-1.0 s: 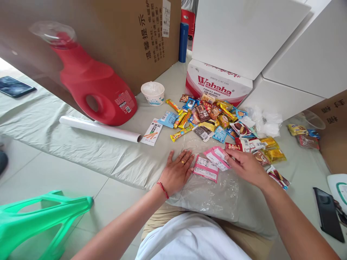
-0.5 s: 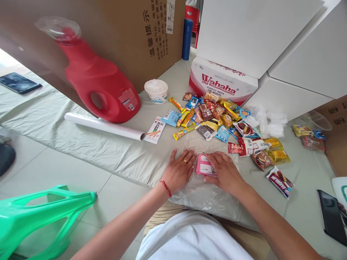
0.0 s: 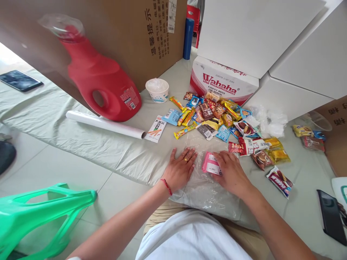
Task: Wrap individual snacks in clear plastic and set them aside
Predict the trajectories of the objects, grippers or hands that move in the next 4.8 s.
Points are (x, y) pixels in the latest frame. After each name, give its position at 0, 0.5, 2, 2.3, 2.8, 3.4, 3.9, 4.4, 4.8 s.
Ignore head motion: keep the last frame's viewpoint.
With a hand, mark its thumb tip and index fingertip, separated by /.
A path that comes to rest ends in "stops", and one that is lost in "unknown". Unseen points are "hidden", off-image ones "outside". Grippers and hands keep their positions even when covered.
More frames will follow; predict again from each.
pink snack packet: (212, 164) (204, 166) (209, 168) (209, 168) (214, 166) (213, 167) (208, 168) (207, 169) (207, 166)
clear plastic sheet: (209, 188) (209, 188) (209, 166) (207, 162) (210, 160) (211, 160) (205, 167) (204, 170) (199, 166)
left hand: (194, 165)/(199, 155) (194, 166)/(198, 154) (183, 157)/(181, 160) (161, 141)/(159, 137) (212, 171)/(216, 166) (206, 169)/(211, 163) (188, 157)/(195, 156) (190, 163)/(192, 156) (183, 162)/(177, 146)
right hand: (212, 173)/(210, 155) (205, 175)/(204, 155) (238, 167)/(235, 170) (239, 155)/(235, 150) (213, 147)/(213, 144) (216, 152)/(212, 152) (218, 175)/(204, 167) (217, 179)/(203, 171) (216, 178)/(202, 169)

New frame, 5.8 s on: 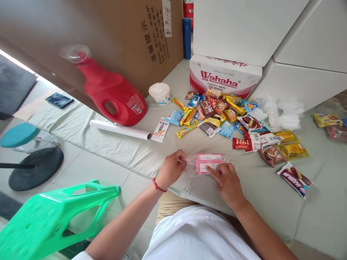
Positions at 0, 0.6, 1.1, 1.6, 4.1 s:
pink snack packet: (209, 163) (216, 161) (214, 164) (220, 166) (337, 127)
clear plastic sheet: (205, 164) (216, 162) (218, 166) (224, 168) (337, 127)
left hand: (185, 162)/(184, 162) (206, 157)/(209, 153) (209, 161)/(201, 157) (215, 162)/(208, 155) (176, 163)/(178, 164)
right hand: (221, 176)/(204, 166) (213, 178)/(207, 168) (233, 169)/(229, 160) (236, 168)/(236, 172) (290, 112)/(286, 110)

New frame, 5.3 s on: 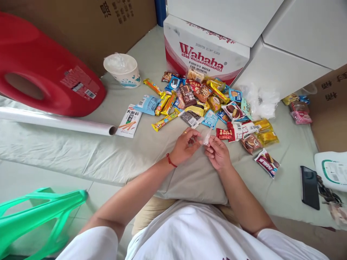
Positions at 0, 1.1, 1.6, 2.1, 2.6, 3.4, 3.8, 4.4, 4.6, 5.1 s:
clear plastic sheet: (205, 137) (201, 142) (208, 140) (203, 141) (202, 137) (211, 150) (211, 142) (200, 144) (202, 150) (209, 149)
left hand: (204, 143)/(203, 138) (194, 126)/(191, 131) (195, 130)/(189, 135) (205, 144)/(204, 145) (193, 136)/(190, 136) (204, 137)/(206, 147) (214, 149)/(210, 144) (191, 143)/(189, 137) (190, 152)/(195, 137) (184, 140)/(179, 141)
right hand: (209, 139)/(209, 141) (204, 159)/(206, 143) (212, 143)/(212, 143) (204, 148)/(203, 147) (223, 137)/(216, 137) (211, 150)/(209, 150) (210, 150)/(206, 148) (221, 140)/(219, 141) (222, 142)/(221, 143) (240, 148)/(238, 147)

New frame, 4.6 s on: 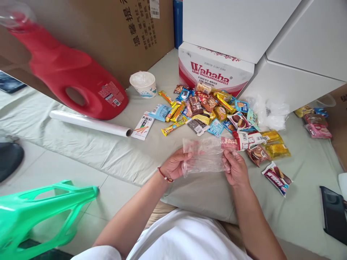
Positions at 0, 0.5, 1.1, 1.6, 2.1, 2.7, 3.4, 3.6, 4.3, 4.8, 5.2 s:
clear plastic sheet: (205, 156) (212, 156) (202, 159) (210, 158) (197, 163) (199, 168) (188, 171) (196, 160) (195, 179) stops
left hand: (192, 156)/(199, 144) (188, 145)/(183, 147) (192, 154)/(189, 155) (197, 167)/(197, 167) (191, 150)/(190, 156) (186, 157)/(187, 163) (180, 149)/(181, 158) (170, 145)/(174, 154) (163, 153)/(165, 163) (162, 165)/(170, 163) (185, 152)/(184, 140)
right hand: (225, 150)/(224, 151) (244, 157)/(243, 157) (204, 147)/(205, 155) (198, 157)/(200, 161) (198, 162)/(200, 166) (203, 160)/(204, 155) (195, 154)/(193, 156) (217, 153)/(215, 155) (220, 151)/(218, 153) (220, 148)/(220, 156) (232, 150)/(229, 154)

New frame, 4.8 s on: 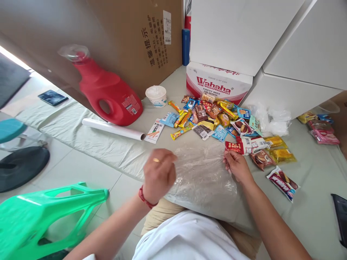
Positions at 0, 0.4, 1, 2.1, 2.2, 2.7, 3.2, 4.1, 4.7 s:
yellow snack packet with black stripe: (206, 125) (206, 125) (206, 125) (209, 125) (216, 128) (209, 154) (197, 162) (190, 157) (190, 157)
red-brown snack packet: (214, 110) (214, 110) (214, 110) (214, 110) (214, 110) (214, 110) (214, 110) (213, 112) (218, 145)
left hand: (173, 162)/(179, 162) (191, 154)/(191, 143) (185, 150)/(183, 140) (189, 149)/(191, 138) stops
right hand: (224, 150)/(224, 158) (235, 153)/(233, 157) (240, 161)/(240, 159) (211, 128)/(214, 121) (218, 131)/(221, 122) (209, 157)/(208, 149) (205, 169)/(200, 160) (213, 120)/(217, 107) (220, 141)/(221, 142)

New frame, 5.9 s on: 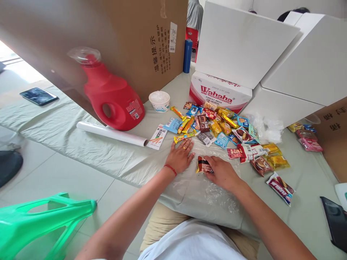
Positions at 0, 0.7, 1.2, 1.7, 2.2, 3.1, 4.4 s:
clear plastic sheet: (206, 185) (206, 185) (206, 185) (206, 162) (208, 158) (218, 158) (219, 167)
left hand: (194, 153)/(195, 142) (194, 153)/(195, 142) (192, 151)/(194, 142) (191, 148)/(194, 142) (189, 183)/(192, 158) (203, 174)/(215, 170) (206, 167)/(211, 165)
right hand: (208, 172)/(204, 158) (207, 173)/(208, 154) (215, 199)/(211, 194) (221, 166)/(217, 169) (218, 161)/(217, 166) (232, 165)/(228, 160) (219, 163)/(219, 164)

